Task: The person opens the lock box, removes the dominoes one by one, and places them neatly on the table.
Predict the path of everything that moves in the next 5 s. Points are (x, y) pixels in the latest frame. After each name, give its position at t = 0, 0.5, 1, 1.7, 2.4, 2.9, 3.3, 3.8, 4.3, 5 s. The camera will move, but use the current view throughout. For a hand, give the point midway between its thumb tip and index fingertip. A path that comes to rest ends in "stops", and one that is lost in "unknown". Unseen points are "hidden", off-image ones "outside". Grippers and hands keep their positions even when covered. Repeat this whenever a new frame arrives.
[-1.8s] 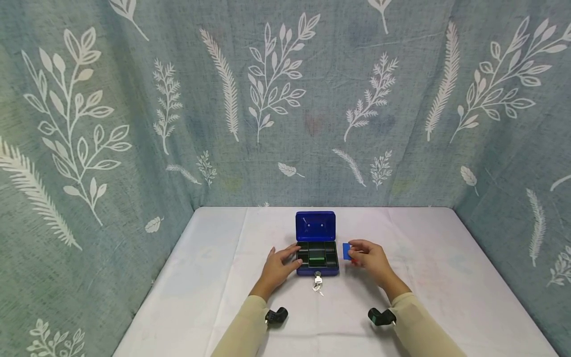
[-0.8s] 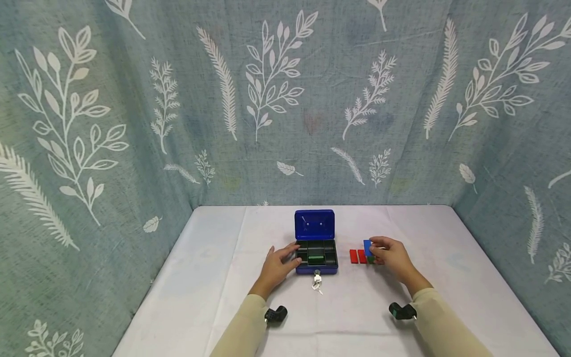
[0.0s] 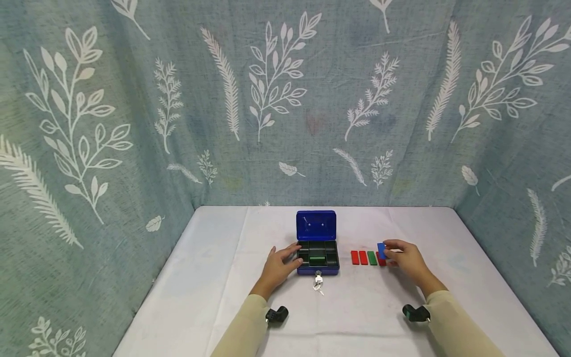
blue domino: (382, 251) (387, 255) (391, 257) (390, 259) (391, 259) (390, 258) (390, 258) (390, 258) (390, 259) hidden
right hand: (372, 246) (377, 249) (382, 253) (381, 255) (383, 255) (380, 257) (380, 257) (380, 257) (382, 254) (367, 250)

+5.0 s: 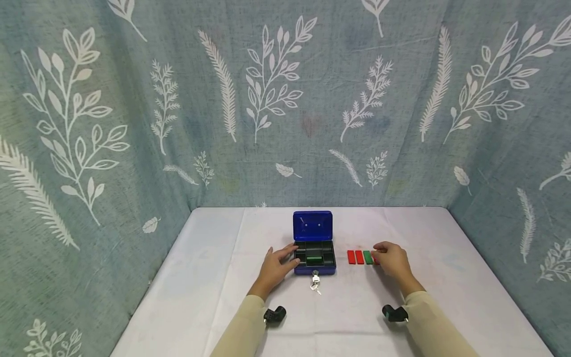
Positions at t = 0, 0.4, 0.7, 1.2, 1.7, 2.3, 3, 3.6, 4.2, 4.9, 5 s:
right hand: (363, 250) (351, 248) (342, 248) (332, 247) (319, 245) (310, 248) (303, 253) (299, 256) stops

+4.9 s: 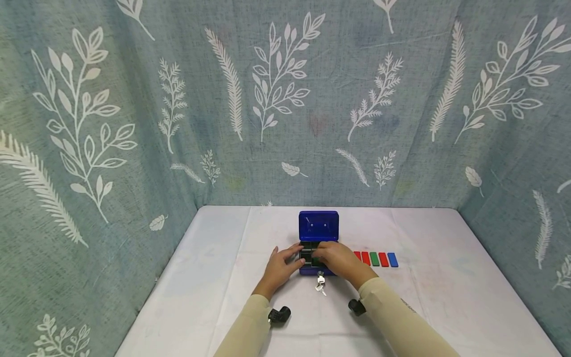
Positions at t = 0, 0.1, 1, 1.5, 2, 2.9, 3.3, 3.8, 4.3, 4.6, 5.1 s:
green domino: hidden hidden hidden (318, 261) (319, 260) (318, 260) (318, 258) (320, 253) (322, 249) (324, 248) (327, 248)
right hand: (304, 258) (305, 259) (305, 260) (308, 260) (309, 261) (308, 262) (308, 259) (308, 247) (312, 240) (314, 243) (317, 244)

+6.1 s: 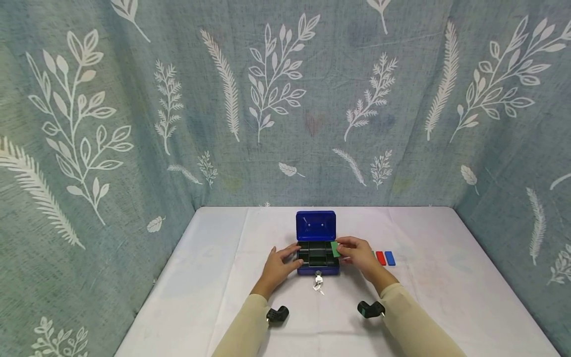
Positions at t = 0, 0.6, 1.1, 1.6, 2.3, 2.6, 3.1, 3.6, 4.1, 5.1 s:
green domino: (335, 249) (346, 250) (354, 250) (365, 250) (380, 252) (387, 255) (395, 257) (399, 258) (400, 258) hidden
right hand: (325, 244) (336, 244) (344, 244) (355, 244) (369, 246) (376, 249) (385, 251) (389, 252) (391, 253) unknown

